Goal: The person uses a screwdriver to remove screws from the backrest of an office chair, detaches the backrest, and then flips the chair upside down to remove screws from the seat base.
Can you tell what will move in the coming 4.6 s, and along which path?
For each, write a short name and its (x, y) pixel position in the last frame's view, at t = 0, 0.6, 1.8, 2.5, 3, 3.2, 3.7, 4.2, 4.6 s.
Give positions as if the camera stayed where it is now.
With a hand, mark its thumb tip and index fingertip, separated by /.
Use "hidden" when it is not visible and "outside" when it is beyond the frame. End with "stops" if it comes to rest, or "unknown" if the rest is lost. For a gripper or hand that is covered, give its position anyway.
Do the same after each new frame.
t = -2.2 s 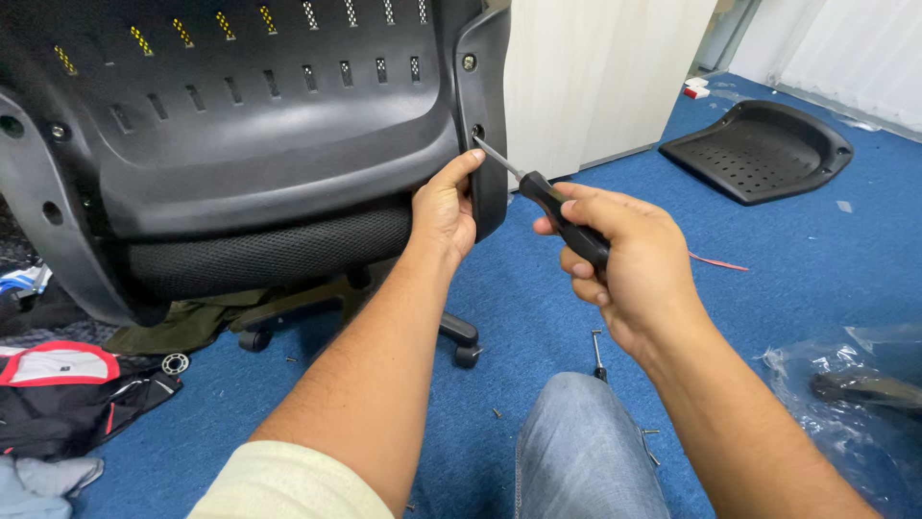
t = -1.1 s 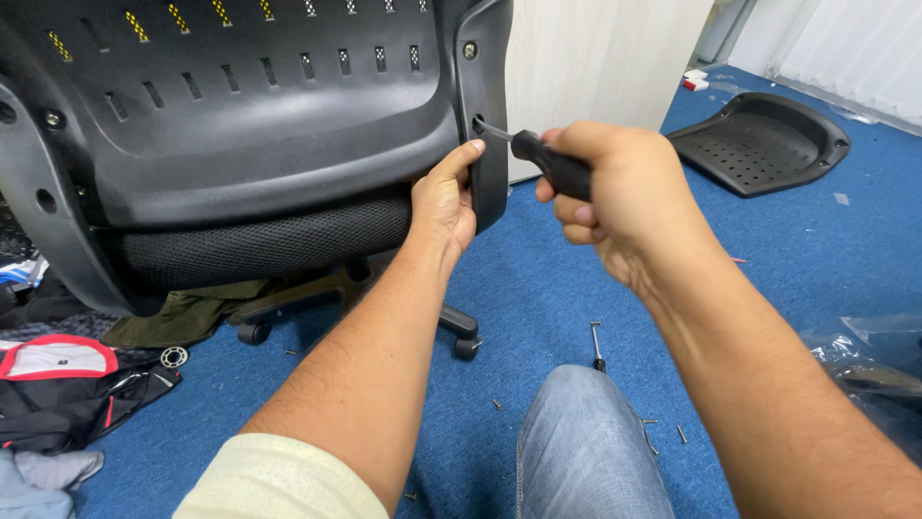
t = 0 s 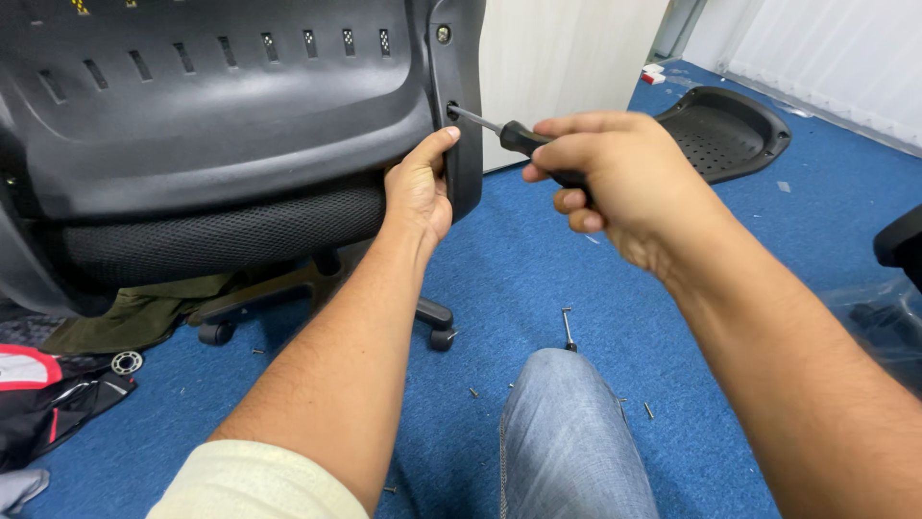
black-handled screwdriver: (521, 140) (515, 167) (520, 146) (513, 164) (511, 146) (516, 145) (503, 122) (503, 133) (515, 140)
right hand: (548, 157)/(537, 134) (550, 157)/(516, 177) (551, 134)/(529, 149) (539, 166)/(519, 171) (536, 140)/(521, 165) (542, 132)/(529, 159) (517, 123)/(515, 124) (530, 125)/(525, 119) (544, 126)/(518, 156)

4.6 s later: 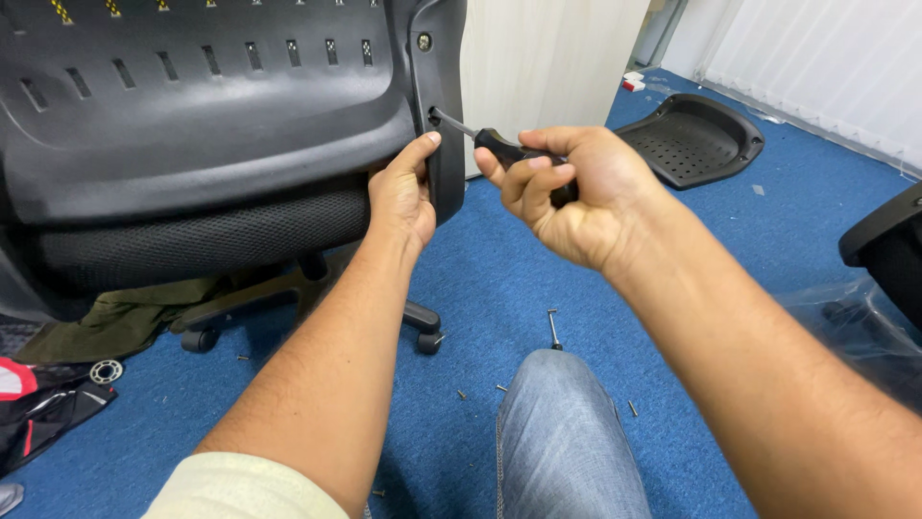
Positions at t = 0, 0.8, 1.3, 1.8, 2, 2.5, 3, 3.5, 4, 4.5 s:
black-handled screwdriver: (498, 147) (484, 162) (492, 162) (481, 136) (471, 152) (497, 158) (485, 155) (487, 166) (483, 148) (483, 137)
left hand: (432, 139)/(437, 142) (431, 134)/(427, 131) (414, 128)/(422, 131) stops
right hand: (526, 134)/(502, 162) (510, 161)/(494, 171) (517, 148)/(508, 172) (495, 143)/(481, 148) (501, 186)/(478, 155) (530, 148)/(509, 168) (498, 172)/(485, 140) (512, 153)/(493, 172) (499, 138)/(497, 150) (516, 152)/(495, 131)

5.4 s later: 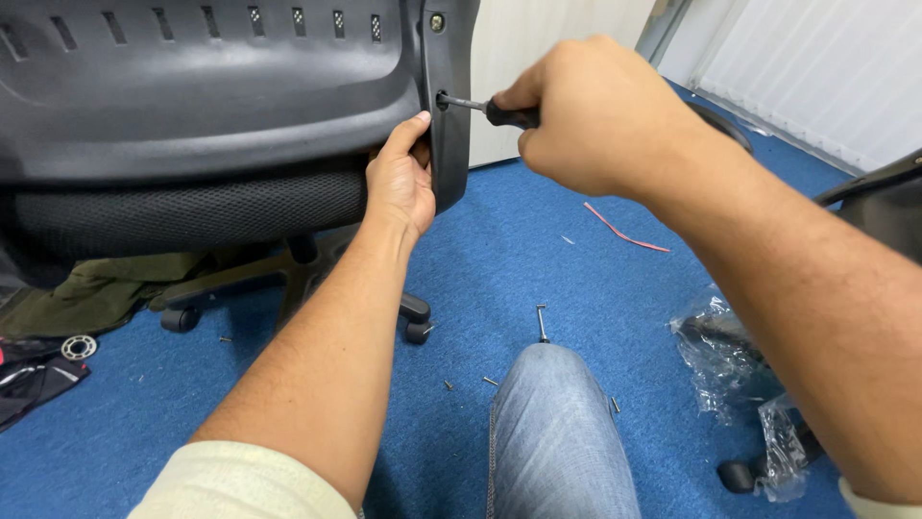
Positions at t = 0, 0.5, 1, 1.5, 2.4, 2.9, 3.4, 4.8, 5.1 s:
black-handled screwdriver: (501, 112) (495, 136) (485, 128) (511, 134) (517, 138) (486, 115) (468, 121) (489, 73) (491, 79)
black slotted chair backrest: (210, 55) (210, 55) (210, 55) (210, 55) (210, 55) (210, 55) (210, 55) outside outside
black wheeled office chair: (209, 209) (209, 209) (209, 209) (209, 209) (209, 209) (209, 209) (198, 218) (188, 167) (179, 172)
left hand: (423, 116)/(424, 116) (419, 117)/(422, 116) (420, 116)/(427, 116) (417, 115)/(423, 113) (417, 112)/(423, 112) (409, 121)/(420, 121) (388, 112)/(424, 122) (433, 30)/(415, 25) (439, 18)/(428, 32)
right hand: (546, 134)/(507, 96) (508, 118)/(503, 135) (528, 175)/(488, 135) (550, 117)/(539, 142) (538, 150)/(555, 131) (488, 69)/(472, 101) (459, 81)/(439, 84) (452, 63)/(430, 75) (453, 69)/(437, 81)

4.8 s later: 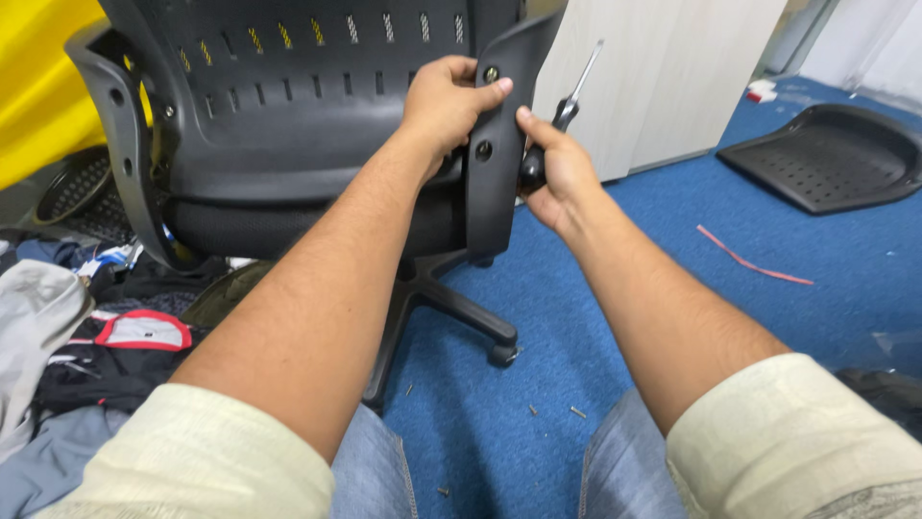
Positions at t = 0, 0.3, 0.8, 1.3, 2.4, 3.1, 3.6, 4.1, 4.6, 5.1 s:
black-handled screwdriver: (563, 117) (565, 122) (560, 128) (558, 146) (563, 134) (509, 71) (474, 61) (459, 60) (531, 134) (559, 305)
black slotted chair backrest: (314, 72) (306, 23) (302, 41) (356, 66) (357, 67) (352, 80) (356, 63) (346, 41) (348, 54) (367, 74)
small metal screw: (491, 74) hidden hidden hidden hidden (491, 87) hidden hidden hidden (529, 325)
left hand: (506, 84)/(491, 80) (513, 73)/(503, 85) (506, 70)/(499, 97) (518, 78)/(505, 78) (500, 90)/(472, 51) (483, 71)/(483, 55) (467, 94)/(478, 50) (464, 93)/(472, 71) (477, 96)/(494, 85) (473, 134)/(478, 129)
right hand: (525, 111)/(504, 124) (527, 117)/(511, 129) (526, 118)/(512, 137) (535, 117)/(508, 131) (522, 123)/(525, 149) (492, 101)/(501, 102) (496, 93)/(499, 79) (484, 101)/(497, 77) (529, 177)/(533, 181) (535, 312)/(535, 319)

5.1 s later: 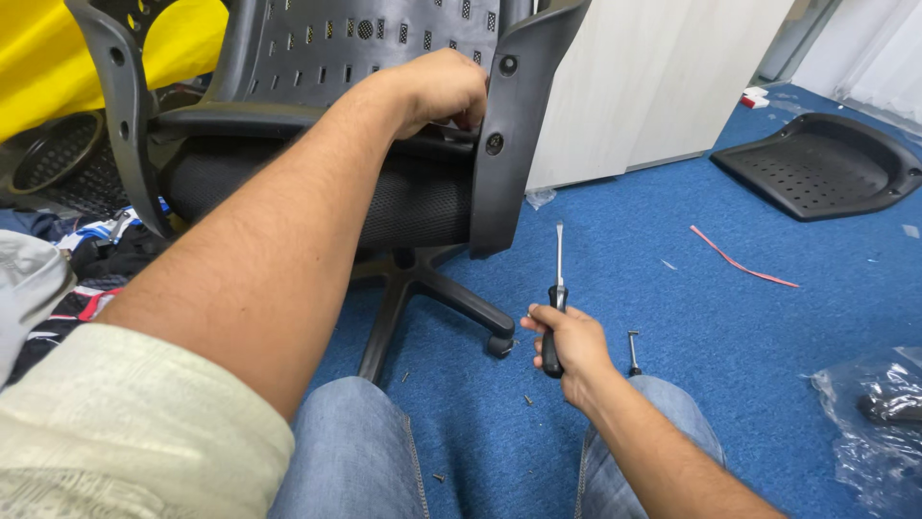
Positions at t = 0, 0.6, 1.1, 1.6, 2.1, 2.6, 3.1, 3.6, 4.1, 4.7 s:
black-handled screwdriver: (558, 300) (565, 243) (519, 144) (503, 128) (504, 125) (488, 167) (466, 167) (496, 139) (522, 142) (532, 134)
black slotted chair backrest: (367, 50) (359, 32) (354, 23) (345, 34) (334, 53) (331, 74) (323, 87) (324, 98) (324, 98) (356, 80)
black wheeled office chair: (317, 195) (317, 195) (317, 195) (317, 195) (317, 195) (317, 195) (317, 195) (297, 198) (312, 198) (358, 196)
small metal screw: (527, 320) (502, 426) stops
small metal screw: (494, 143) (494, 143) (494, 143) (478, 141) (469, 154) (445, 197) (426, 206) (439, 347) (453, 447) (453, 447)
left hand: (477, 120)/(483, 115) (457, 130)/(456, 124) (479, 125)/(483, 122) (466, 142)/(460, 148) (450, 179)/(458, 131) (447, 192)/(456, 164) (453, 204)/(457, 170) (455, 348)/(447, 344) (416, 252)/(427, 272) (296, 86)/(329, 144)
right hand: (533, 306)/(533, 313) (546, 244)/(544, 250) (494, 160)/(503, 157) (483, 140)/(490, 138) (478, 147)/(485, 160) (463, 187)/(465, 196) (443, 191)/(452, 203) (454, 162)/(482, 176) (477, 156)/(504, 171) (509, 144)/(527, 160)

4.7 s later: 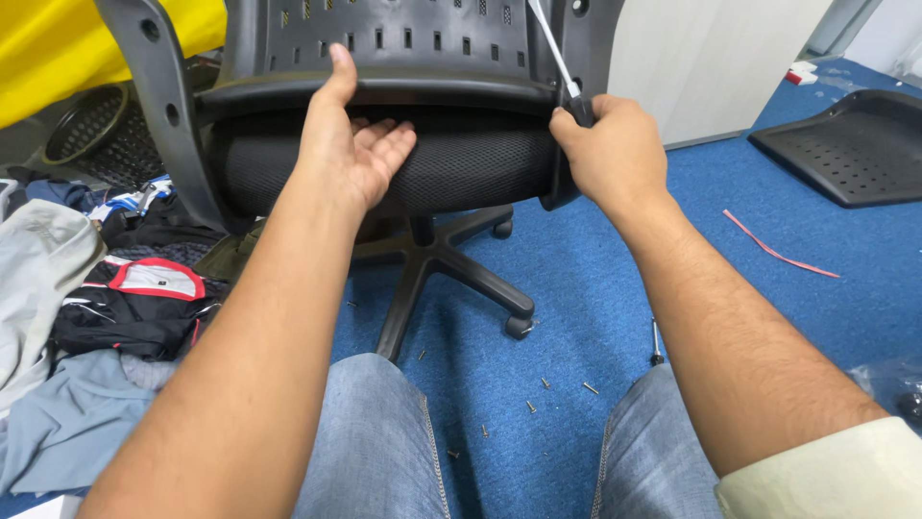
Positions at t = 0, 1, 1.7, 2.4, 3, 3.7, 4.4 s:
black-handled screwdriver: (578, 105) (587, 127) (616, 115) (641, 120) (595, 106) (597, 244) (694, 326)
black slotted chair backrest: (396, 43) (405, 24) (399, 12) (406, 31) (409, 35) (590, 86) (784, 158)
black wheeled office chair: (396, 166) (417, 157) (426, 156) (426, 166) (404, 166) stops
left hand: (335, 49)/(363, 114) (359, 36)/(370, 41) (324, 55)/(340, 54) (313, 61)/(329, 57) (300, 71)/(320, 66) (394, 103)/(408, 93) (645, 229)/(645, 197)
right hand: (553, 115)/(570, 133) (576, 147)/(585, 146) (591, 133)/(598, 145) (609, 100)/(601, 138) (634, 34)/(547, 92) (586, 192)/(574, 216) (697, 265)/(679, 280)

